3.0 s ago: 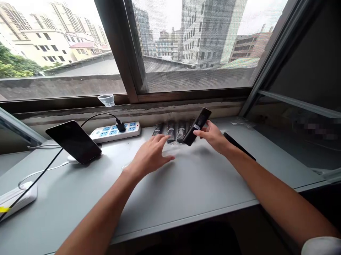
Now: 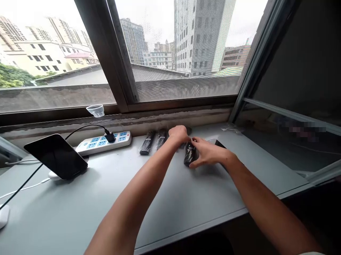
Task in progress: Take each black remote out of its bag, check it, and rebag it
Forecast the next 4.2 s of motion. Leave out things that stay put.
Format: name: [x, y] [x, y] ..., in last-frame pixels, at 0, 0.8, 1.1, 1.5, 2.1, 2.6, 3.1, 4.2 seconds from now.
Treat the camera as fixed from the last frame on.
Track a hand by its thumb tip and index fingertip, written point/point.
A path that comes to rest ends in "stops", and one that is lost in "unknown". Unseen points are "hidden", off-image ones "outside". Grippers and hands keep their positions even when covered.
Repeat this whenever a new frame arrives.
black remote: [190, 154] [189, 139] stops
clear plastic bag: [190, 154] [189, 139] stops
black remote: hidden [142, 137] [145, 142] [151, 150] [150, 153] [161, 155] [184, 142] [163, 154]
clear plastic bag: hidden [148, 137] [151, 143] [153, 151] [145, 150] [153, 154] [158, 158] hidden
black battery cover: hidden hidden hidden hidden hidden hidden [190, 133] [174, 153]
left hand: [189, 140]/[184, 135] [141, 139]/[130, 123] [136, 139]/[124, 122] [132, 131]/[132, 124] [125, 135]/[119, 117] [154, 164]/[157, 142] [147, 166]/[152, 153] [159, 160]/[162, 148]
right hand: [190, 166]/[188, 148] [187, 142]/[182, 133] [178, 136]/[172, 138] [169, 153]/[164, 156] [178, 162]/[164, 157] [173, 158]/[164, 152] [187, 129]/[189, 132] [171, 153]/[171, 150]

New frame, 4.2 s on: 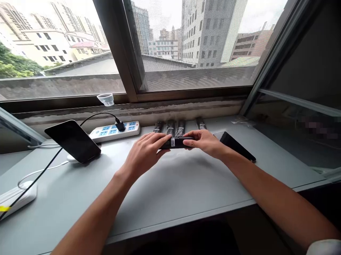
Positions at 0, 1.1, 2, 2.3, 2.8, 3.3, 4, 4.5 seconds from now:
black remote: [174, 142] [158, 141] [168, 145] [175, 147] [197, 127] [190, 131] [184, 150] [172, 187]
clear plastic bag: hidden [149, 164] [149, 164] [155, 158] [166, 147] [153, 177] [173, 189] [169, 183]
black battery cover: [184, 142] [184, 133] [181, 143] [185, 147] [204, 118] [198, 122] [182, 134] hidden
left hand: [169, 149]/[173, 137] [155, 146]/[155, 136] [166, 150]/[168, 139] [171, 153]/[176, 141] [169, 157]/[166, 140] [179, 158]/[177, 140] [177, 146]/[174, 151] [175, 139]/[170, 144]
right hand: [182, 142]/[181, 140] [189, 140]/[188, 134] [184, 138]/[183, 141] [181, 146]/[186, 144] [193, 127]/[201, 116] [187, 133]/[203, 115] [180, 142]/[181, 126] [177, 143]/[175, 138]

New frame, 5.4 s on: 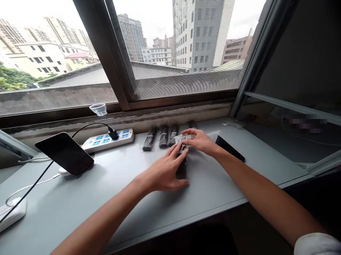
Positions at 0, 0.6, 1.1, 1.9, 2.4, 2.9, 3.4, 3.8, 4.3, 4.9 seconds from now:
black remote: [182, 163] [191, 143] [180, 133] stops
clear plastic bag: [182, 159] [191, 142] [180, 133] stops
black remote: [173, 135] [173, 135] [175, 130] [153, 132] [161, 145] [167, 147] [194, 142] [180, 158] [168, 145] [161, 147]
clear plastic bag: [173, 135] [173, 135] [175, 130] [153, 132] [154, 145] [158, 149] [158, 156] [151, 163] stops
black battery cover: hidden hidden hidden hidden hidden hidden [191, 131] [186, 136] [179, 144] [176, 144]
left hand: [184, 183]/[188, 150] [188, 153]/[191, 138] [177, 142]/[174, 137] [143, 122]/[139, 110] [152, 139]/[146, 116] [161, 157]/[161, 137] [156, 160]/[162, 150] [169, 157]/[171, 140] [166, 154]/[169, 141] [162, 152]/[164, 142]
right hand: [181, 141]/[181, 135] [188, 133]/[187, 132] [185, 136]/[184, 135] [177, 135]/[170, 143] [175, 144]/[173, 142] [179, 139]/[180, 137] [187, 125]/[191, 125] [177, 152]/[169, 142] [175, 143]/[177, 140] [175, 147]/[175, 141]

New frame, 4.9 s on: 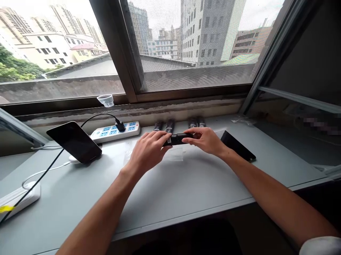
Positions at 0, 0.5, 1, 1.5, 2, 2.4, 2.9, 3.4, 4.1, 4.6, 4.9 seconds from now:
black remote: [172, 140] [163, 137] [162, 137] [163, 138] [163, 136] [173, 141] [181, 146] [187, 126] [190, 128] [189, 129] [183, 134]
clear plastic bag: [166, 152] [166, 152] [166, 152] [166, 152] [166, 152] [166, 152] [166, 152] [165, 151] [167, 150] [167, 150] [163, 164]
black battery cover: [185, 137] [184, 131] [185, 132] [186, 132] [185, 133] [183, 140] [190, 148] [185, 114] [196, 119] [195, 119] [190, 125]
left hand: [169, 145]/[171, 135] [159, 143]/[160, 133] [160, 143]/[160, 133] [160, 143]/[161, 134] [160, 142]/[161, 133] [171, 147]/[173, 137] [177, 149]/[182, 138] [169, 161]/[172, 145] [172, 156]/[174, 142] [175, 158]/[176, 139] [180, 156]/[178, 136]
right hand: [183, 140]/[183, 135] [188, 138]/[185, 132] [189, 138]/[186, 124] [189, 138]/[185, 124] [189, 134]/[186, 129] [185, 134]/[185, 139] [184, 144]/[180, 140] [190, 134]/[194, 116] [189, 134]/[203, 112] [188, 133]/[202, 112] [182, 139]/[197, 117]

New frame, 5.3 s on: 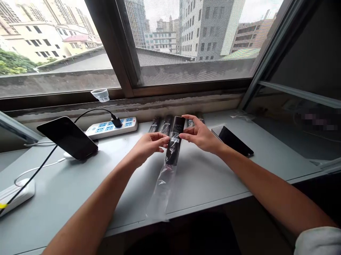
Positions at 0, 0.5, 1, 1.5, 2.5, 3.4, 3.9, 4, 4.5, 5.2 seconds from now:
black remote: [175, 141] [172, 183] [169, 178] [170, 177] [171, 169] [185, 133] [181, 125] stops
clear plastic bag: [164, 183] [171, 183] [169, 175] [170, 175] [171, 168] [185, 129] [181, 124] stops
black remote: [166, 125] [166, 125] [166, 125] [166, 125] [166, 125] [166, 125] [169, 121] [170, 121] [163, 117] [170, 122]
clear plastic bag: [166, 125] [166, 125] [166, 125] [166, 125] [166, 125] [166, 125] [169, 122] [169, 121] [162, 118] [159, 116]
left hand: [172, 138]/[170, 142] [178, 138]/[173, 145] [174, 138]/[169, 130] [177, 139]/[172, 131] [173, 133]/[171, 135] [185, 144]/[186, 126] [183, 126]/[180, 117] [176, 128]/[170, 123] [164, 119]/[155, 109] [134, 103]/[129, 93]
right hand: [180, 135]/[181, 117] [178, 138]/[182, 146] [178, 137]/[176, 130] [179, 134]/[175, 140] [177, 141]/[171, 134] [186, 127]/[185, 122] [186, 127]/[184, 124] [185, 129]/[183, 126] [183, 129]/[183, 128] [184, 125]/[180, 129]

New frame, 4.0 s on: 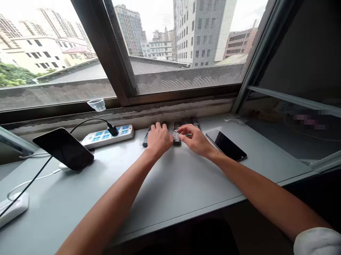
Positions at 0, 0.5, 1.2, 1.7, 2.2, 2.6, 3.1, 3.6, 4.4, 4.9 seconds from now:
black remote: [163, 129] [155, 126] [160, 131] [166, 143] [190, 149] [169, 149] [166, 147] [158, 145] [151, 144] [156, 145]
clear plastic bag: [163, 129] [155, 126] [151, 126] [160, 143] [156, 157] [148, 165] stops
black battery cover: hidden hidden hidden hidden [186, 137] [184, 140] [180, 144] [178, 140] [177, 137] [173, 142]
left hand: [171, 135]/[166, 129] [158, 126]/[150, 118] [128, 114]/[124, 104] [157, 147]/[165, 131] [170, 160]/[167, 135] [161, 145]/[159, 135] [167, 153]/[169, 141] [158, 149]/[159, 139] [149, 149]/[151, 139] [156, 149]/[159, 139]
right hand: [179, 135]/[177, 133] [177, 136]/[178, 135] [178, 132]/[175, 136] [175, 133]/[174, 139] [179, 128]/[183, 130] [175, 144]/[173, 144] [173, 144]/[175, 143] [176, 144]/[175, 138] [180, 142]/[176, 134] [177, 139]/[174, 137]

